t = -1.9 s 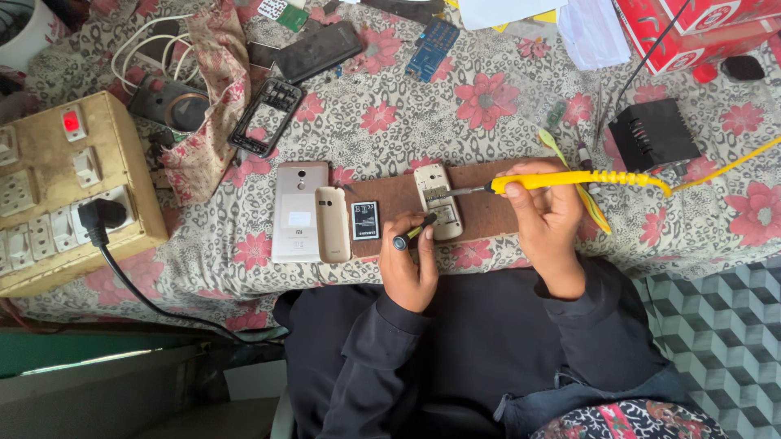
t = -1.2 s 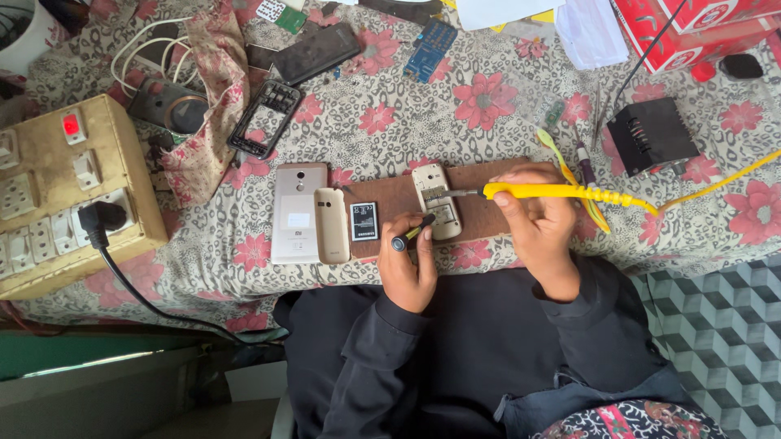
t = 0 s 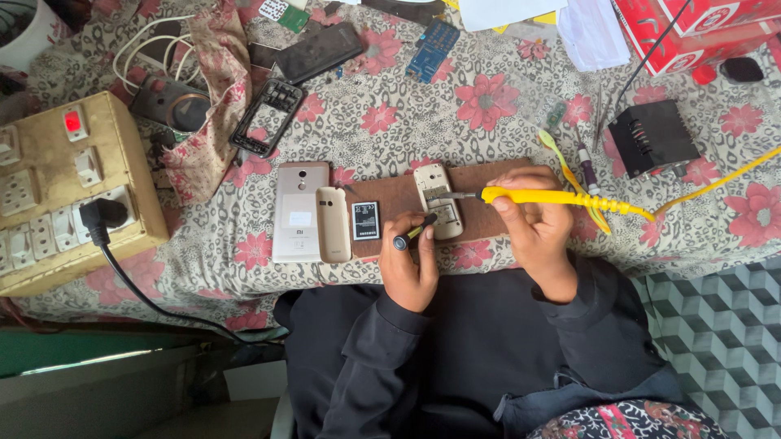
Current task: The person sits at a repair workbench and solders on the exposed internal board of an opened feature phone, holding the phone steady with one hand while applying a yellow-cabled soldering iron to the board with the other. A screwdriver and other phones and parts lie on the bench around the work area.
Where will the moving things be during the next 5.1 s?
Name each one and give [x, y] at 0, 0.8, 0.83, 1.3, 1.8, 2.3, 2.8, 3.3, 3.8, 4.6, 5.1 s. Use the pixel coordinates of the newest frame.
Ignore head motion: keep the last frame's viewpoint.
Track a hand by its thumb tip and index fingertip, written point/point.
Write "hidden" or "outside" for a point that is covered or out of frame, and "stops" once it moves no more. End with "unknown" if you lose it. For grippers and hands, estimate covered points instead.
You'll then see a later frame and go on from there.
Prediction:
yellow soldering iron: [536, 196] [532, 202] [531, 204] [534, 184] [531, 192] [527, 200] [511, 216] [524, 208] [519, 210] [512, 218] [512, 218]
right hand: [497, 199]/[507, 186] [486, 204]/[484, 189] [484, 205]/[483, 190] [488, 191]/[511, 173] [485, 196]/[507, 182] [479, 200]/[498, 188] [463, 213]/[483, 198] [476, 204]/[497, 193] [472, 205]/[490, 193] [465, 213]/[484, 202] [467, 213]/[484, 202]

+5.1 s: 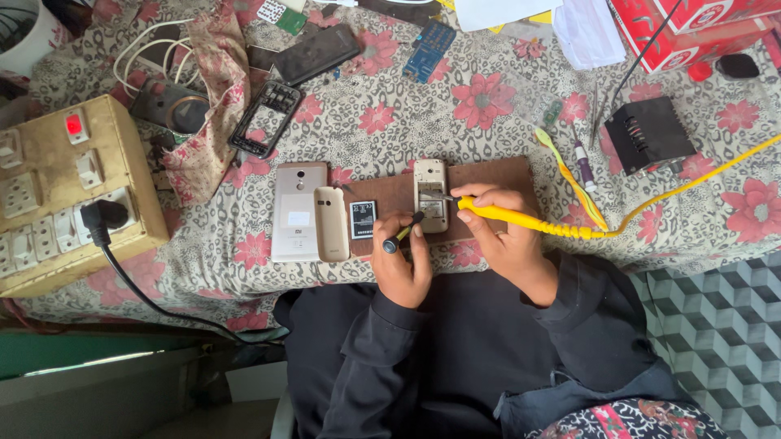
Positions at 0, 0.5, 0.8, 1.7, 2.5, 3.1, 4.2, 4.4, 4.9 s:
yellow soldering iron: [509, 216] [508, 216] [508, 216] [513, 212] [518, 207] [527, 202] [522, 209] [527, 205] [512, 220]
right hand: [465, 212]/[481, 200] [463, 212]/[480, 199] [464, 212]/[480, 200] [468, 210]/[484, 197] [472, 207]/[486, 193] [480, 204]/[494, 191] [472, 204]/[485, 190] [477, 201]/[490, 189] [463, 209]/[475, 196]

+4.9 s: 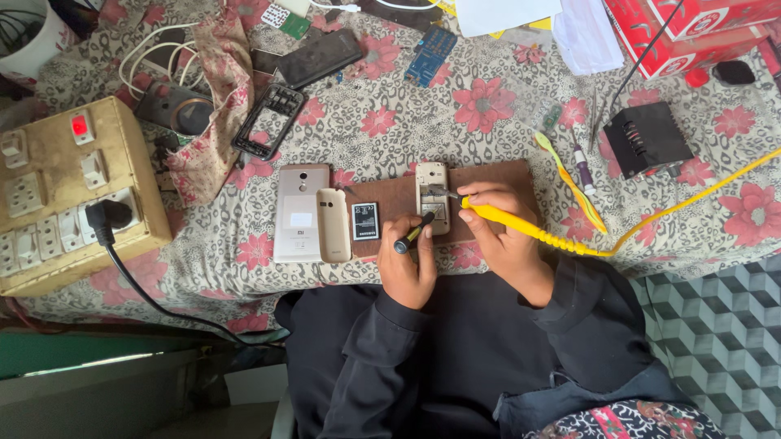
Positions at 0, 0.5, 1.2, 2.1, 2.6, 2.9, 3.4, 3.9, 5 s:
yellow soldering iron: [512, 222] [512, 221] [499, 231] [526, 208] stops
right hand: [463, 211]/[475, 198] [465, 211]/[475, 198] [458, 216]/[462, 206] [479, 202]/[486, 190] stops

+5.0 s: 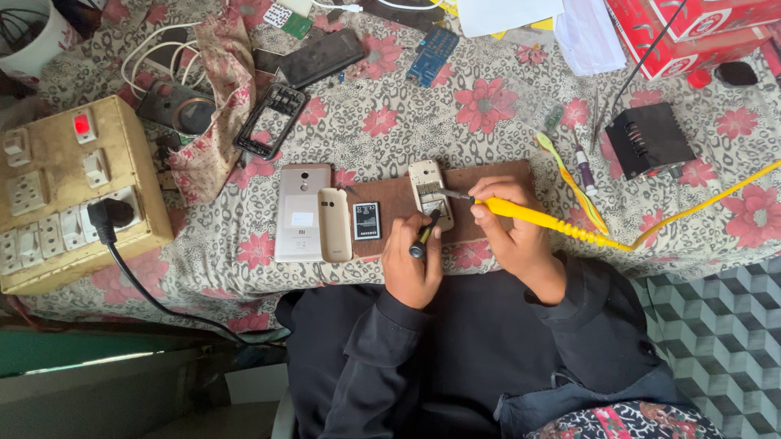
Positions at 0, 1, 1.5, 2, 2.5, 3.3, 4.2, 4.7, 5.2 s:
right hand: [476, 207]/[481, 194] [473, 208]/[478, 197] [470, 209]/[475, 197] [469, 209]/[473, 198] [478, 206]/[481, 194] [474, 208]/[485, 188] [485, 201]/[494, 185] stops

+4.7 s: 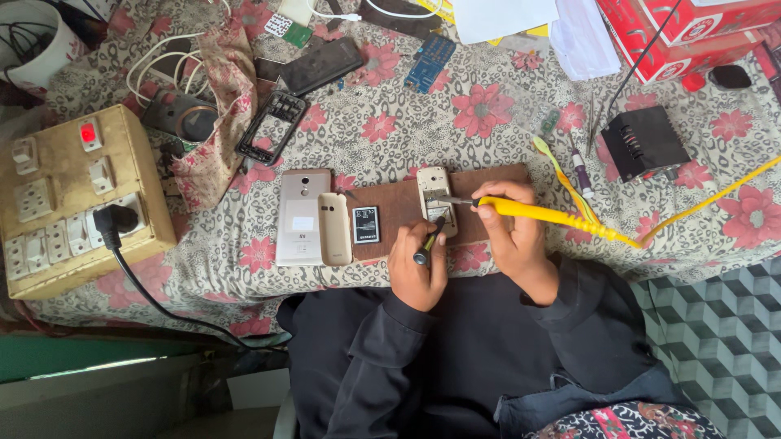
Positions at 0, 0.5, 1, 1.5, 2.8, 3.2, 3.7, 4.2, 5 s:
yellow soldering iron: [531, 210] [531, 210] [532, 211] [541, 201] [500, 225] [504, 225] [512, 222] [527, 215] [526, 213]
black and yellow screwdriver: [431, 240] [411, 242] [413, 239] [416, 238] stops
left hand: [440, 235]/[432, 226] [421, 235]/[413, 227] [423, 232]/[412, 224] [426, 232]/[415, 223] stops
right hand: [484, 207]/[492, 191] [486, 208]/[492, 191] [485, 218]/[488, 200] [497, 207]/[501, 193] [459, 212]/[460, 202] [461, 213]/[464, 203] [467, 214]/[468, 204] [477, 210]/[483, 199] [478, 207]/[484, 196]

